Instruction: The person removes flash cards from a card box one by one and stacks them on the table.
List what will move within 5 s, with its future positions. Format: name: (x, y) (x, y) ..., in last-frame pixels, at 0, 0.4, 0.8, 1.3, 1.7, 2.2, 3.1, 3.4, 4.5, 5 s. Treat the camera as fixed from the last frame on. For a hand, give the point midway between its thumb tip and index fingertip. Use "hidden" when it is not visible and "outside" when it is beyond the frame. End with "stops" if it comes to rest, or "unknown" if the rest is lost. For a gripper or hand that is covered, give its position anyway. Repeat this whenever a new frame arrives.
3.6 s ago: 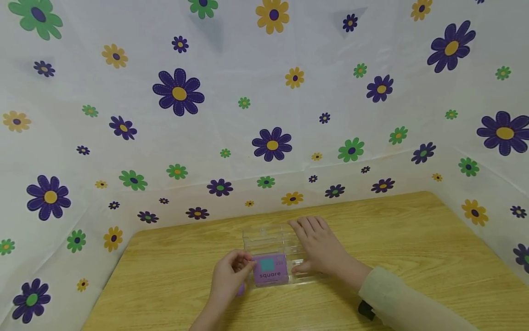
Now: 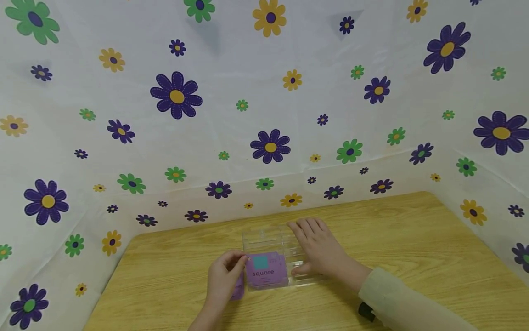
purple flash card with teal square: (263, 268) (262, 268) (263, 266) (261, 265) (259, 265) (255, 267) (249, 268) (247, 269) (241, 270) (237, 271)
left hand: (241, 251) (240, 249) (240, 247) (238, 248) (236, 247) (232, 248) (227, 248) (226, 248) (219, 250) (216, 251)

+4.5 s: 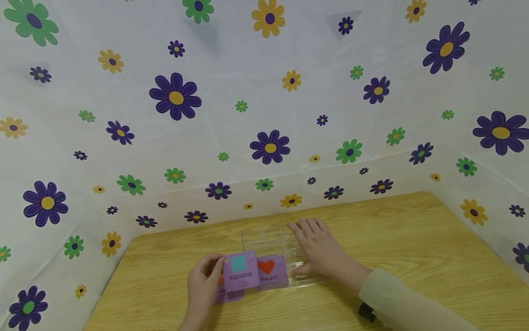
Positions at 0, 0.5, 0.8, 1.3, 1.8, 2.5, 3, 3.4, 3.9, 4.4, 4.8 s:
purple flash card with teal square: (241, 271) (237, 272) (235, 273) (232, 274) (227, 275) (221, 277) (220, 281) (221, 282) stops
left hand: (219, 251) (216, 252) (214, 253) (209, 254) (205, 255) (199, 258) (199, 261) (200, 262) (202, 263) stops

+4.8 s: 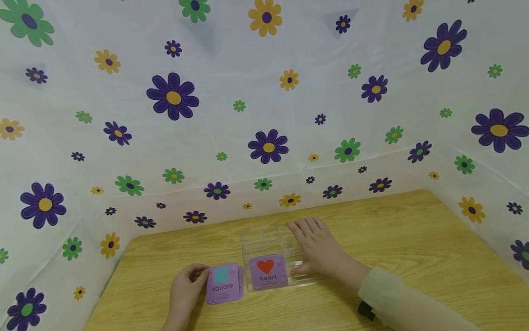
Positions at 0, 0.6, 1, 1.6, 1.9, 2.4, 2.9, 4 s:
left hand: (204, 262) (203, 262) (202, 260) (201, 260) (200, 259) (203, 259) (206, 258) (214, 257)

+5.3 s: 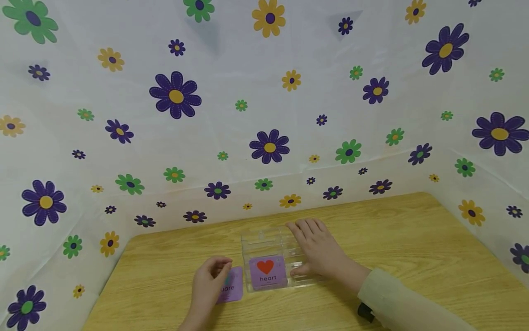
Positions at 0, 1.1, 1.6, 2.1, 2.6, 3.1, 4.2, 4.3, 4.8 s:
left hand: (225, 257) (234, 257) (237, 257) (238, 257) (241, 255) stops

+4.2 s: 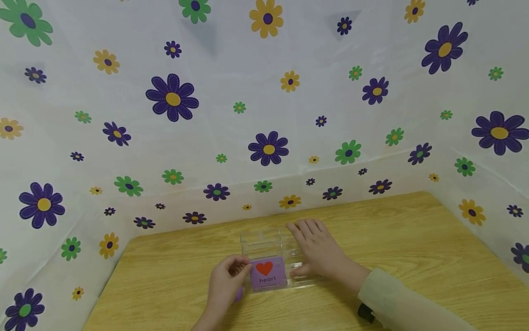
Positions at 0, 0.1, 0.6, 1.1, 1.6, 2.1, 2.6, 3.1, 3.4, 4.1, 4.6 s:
purple flash card with red heart: (268, 274) (267, 274) (266, 274) (265, 273) (264, 273) (263, 272) (263, 271) (262, 271) (262, 270) (261, 267) (258, 267)
left hand: (245, 258) (245, 258) (244, 257) (243, 256) (243, 254) (240, 253) (240, 252) (239, 252) (239, 252) (238, 250) (235, 248)

